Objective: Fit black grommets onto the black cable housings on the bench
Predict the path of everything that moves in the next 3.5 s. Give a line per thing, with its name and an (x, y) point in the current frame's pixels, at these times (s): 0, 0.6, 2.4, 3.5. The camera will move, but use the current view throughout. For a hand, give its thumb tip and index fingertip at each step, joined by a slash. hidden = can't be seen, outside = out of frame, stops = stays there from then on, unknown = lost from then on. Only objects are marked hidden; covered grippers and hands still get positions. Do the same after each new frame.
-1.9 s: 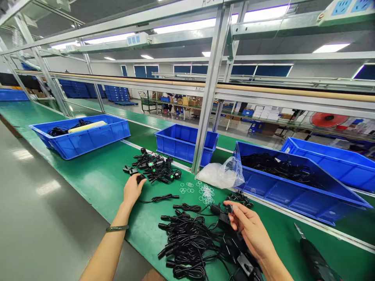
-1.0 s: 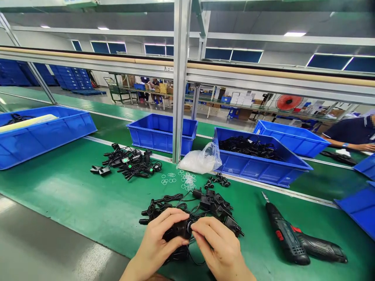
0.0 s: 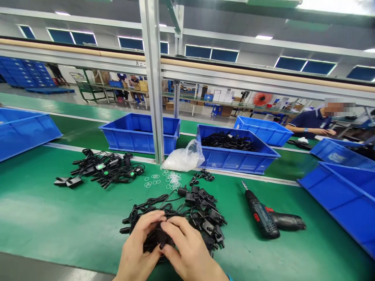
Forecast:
black cable housing with cord: (161, 235) (204, 209) hidden hidden
black cable housing with cord: hidden hidden (66, 173) (171, 232)
black grommet: hidden hidden (230, 212) (182, 231)
left hand: (160, 234)/(160, 216) (156, 224)/(159, 211) (61, 171)/(48, 162) (170, 237)/(173, 229)
right hand: (164, 249)/(163, 223) (204, 214)/(203, 206) (232, 212)/(228, 206) (189, 235)/(185, 233)

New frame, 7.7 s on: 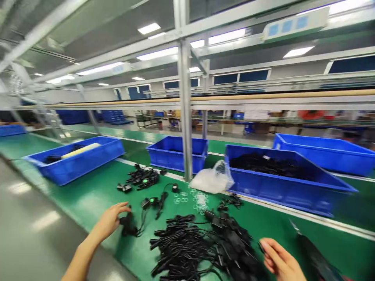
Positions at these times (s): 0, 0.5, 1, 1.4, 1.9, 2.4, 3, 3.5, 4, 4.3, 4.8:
black cable housing with cord: hidden (137, 186) (177, 232) (184, 248) (182, 249) (181, 250) (179, 252) (177, 239) (199, 221) (224, 219) hidden
black cable housing with cord: (126, 221) (151, 212) (151, 212) (151, 212) (151, 212) (151, 212) (151, 212) (151, 212) (145, 199) (160, 203) (191, 222)
black grommet: (262, 248) (240, 247) (214, 247) (191, 246) (190, 247) (190, 249) (188, 250) hidden hidden hidden hidden
left hand: (120, 220)/(131, 214) (141, 189)/(138, 181) (179, 240)/(181, 221) (187, 259)/(190, 238) (184, 260)/(189, 240) (182, 260)/(187, 241) (180, 260)/(186, 242) (159, 232)/(164, 209) (147, 202)/(141, 197) (164, 204)/(165, 197) (197, 235)/(197, 219)

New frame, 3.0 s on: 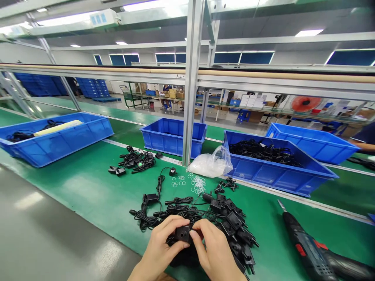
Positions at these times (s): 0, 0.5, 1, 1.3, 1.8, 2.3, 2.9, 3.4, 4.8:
black cable housing with cord: (182, 233) (179, 221) (202, 205) (224, 202) hidden hidden hidden hidden hidden
black cable housing with cord: (152, 199) (152, 199) (147, 186) (170, 192) (199, 209) (205, 220) (203, 229) (204, 228) hidden
black grommet: hidden hidden hidden hidden (232, 185) (234, 190) (210, 228) (211, 227) hidden
left hand: (183, 239)/(189, 224) (159, 215)/(163, 193) (145, 186)/(137, 181) (166, 189)/(165, 182) (201, 218)/(199, 203) (203, 227)/(203, 212) (202, 235)/(208, 219) (203, 235)/(208, 219) (176, 177)/(176, 170)
right hand: (193, 229)/(193, 235) (182, 232)/(180, 218) (205, 211)/(202, 199) (225, 202)/(223, 202) (230, 188)/(233, 185) (235, 195)/(229, 187) (216, 230)/(209, 229) (213, 227)/(212, 230) unknown

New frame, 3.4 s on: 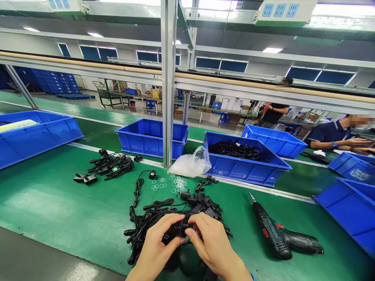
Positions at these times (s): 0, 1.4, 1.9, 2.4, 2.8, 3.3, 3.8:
black cable housing with cord: (153, 175) (154, 176) (80, 180) (167, 222) (170, 225) (169, 227) (157, 240)
left hand: (180, 236)/(185, 220) (156, 180)/(157, 173) (92, 181)/(70, 165) (168, 227)/(172, 211) (163, 228)/(175, 213) (164, 229)/(175, 215) (154, 239)/(158, 221)

